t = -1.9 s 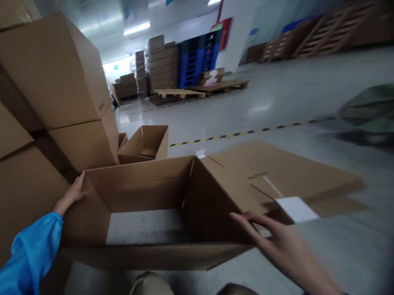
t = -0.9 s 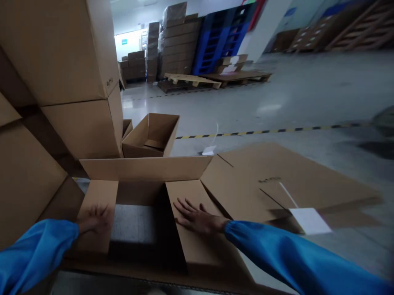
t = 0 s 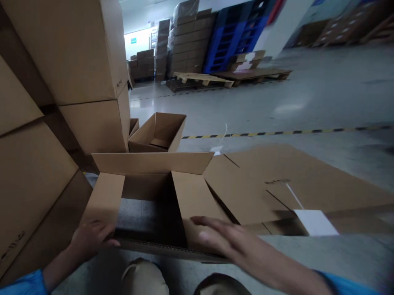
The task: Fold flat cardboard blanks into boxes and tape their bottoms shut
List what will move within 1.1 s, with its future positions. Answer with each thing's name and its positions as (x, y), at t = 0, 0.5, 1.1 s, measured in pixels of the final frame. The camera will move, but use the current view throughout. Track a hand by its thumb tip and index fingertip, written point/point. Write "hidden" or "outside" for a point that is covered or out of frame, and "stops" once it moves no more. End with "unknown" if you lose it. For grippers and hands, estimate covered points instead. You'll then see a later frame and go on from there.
left hand: (117, 245)/(112, 235) (127, 199)/(123, 197) (126, 198)/(117, 182)
right hand: (195, 231)/(189, 226) (164, 200)/(171, 201) (149, 160)/(151, 158)

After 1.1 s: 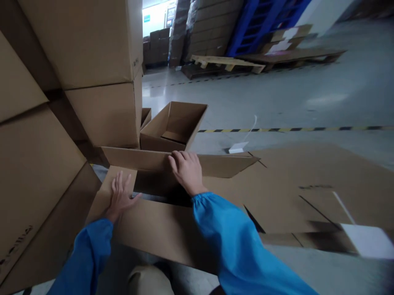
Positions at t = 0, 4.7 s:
brown cardboard box: (169, 209) (194, 253)
left hand: (137, 193)/(127, 176) (136, 175)/(135, 176)
right hand: (168, 154)/(169, 151) outside

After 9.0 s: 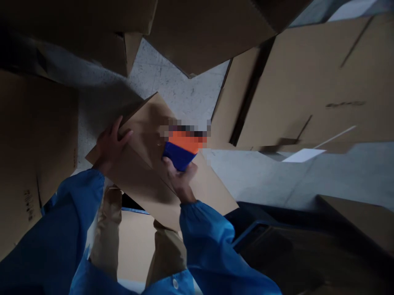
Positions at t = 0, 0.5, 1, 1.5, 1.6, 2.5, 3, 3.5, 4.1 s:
brown cardboard box: (160, 168) (156, 162) (152, 161) stops
blue and orange tape dispenser: hidden (140, 170) (146, 169) (147, 169) (147, 170) (147, 172) (151, 171) (145, 176) hidden
left hand: (130, 132)/(120, 117) (125, 132)/(122, 119) (125, 178)/(126, 176) (108, 173)/(112, 170) (98, 162)/(105, 162) (95, 140)/(106, 149) (110, 153)/(124, 160) (112, 135)/(110, 137) (115, 120)/(119, 123)

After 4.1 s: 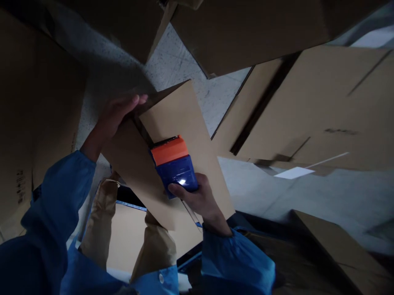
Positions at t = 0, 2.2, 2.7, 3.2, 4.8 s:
brown cardboard box: (166, 156) (166, 156) (166, 156) hidden (204, 150)
blue and orange tape dispenser: hidden (154, 153) (151, 153) (148, 155) (187, 183)
left hand: (139, 99)/(141, 106) (132, 91)/(132, 93) (125, 101)/(124, 107) unknown

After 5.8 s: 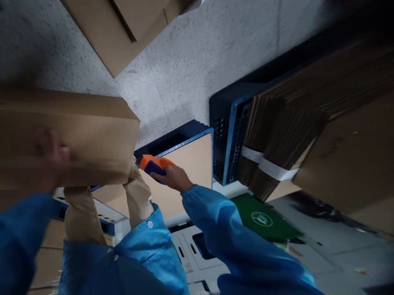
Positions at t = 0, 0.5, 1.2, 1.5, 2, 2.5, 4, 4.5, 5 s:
brown cardboard box: (61, 141) (63, 140) (68, 140) (54, 139) (75, 145) (84, 142) stops
blue and orange tape dispenser: (156, 167) (164, 178) (147, 160) (144, 150) (119, 174) (24, 212) (78, 207) (82, 194) (85, 182)
right hand: (152, 173)/(159, 168) (162, 190)/(168, 185) (136, 164)/(143, 164) (133, 155)/(139, 156) (105, 186)/(121, 190) (19, 230)/(35, 228) (69, 219)/(89, 226) unknown

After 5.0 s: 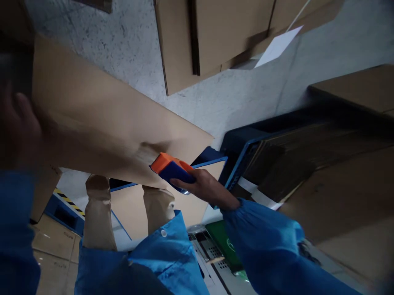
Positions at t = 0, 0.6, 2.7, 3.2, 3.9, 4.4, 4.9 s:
brown cardboard box: (111, 123) (130, 113) (123, 121) (116, 122) (115, 111) stops
blue and orange tape dispenser: (172, 171) (172, 155) (201, 157) (235, 153) (189, 227) (219, 229) (245, 217)
left hand: (54, 103)/(53, 87) (158, 121)/(147, 99) (187, 166)/(189, 152) (185, 181)/(191, 171) (200, 209)/(182, 212) (235, 210)/(209, 205) (330, 128)/(310, 117)
right hand: (171, 179)/(179, 182) (169, 162)/(174, 160) (197, 159)/(192, 164) (233, 156)/(218, 159) (192, 239)/(186, 245) (227, 239)/(216, 249) (259, 228)/(238, 240)

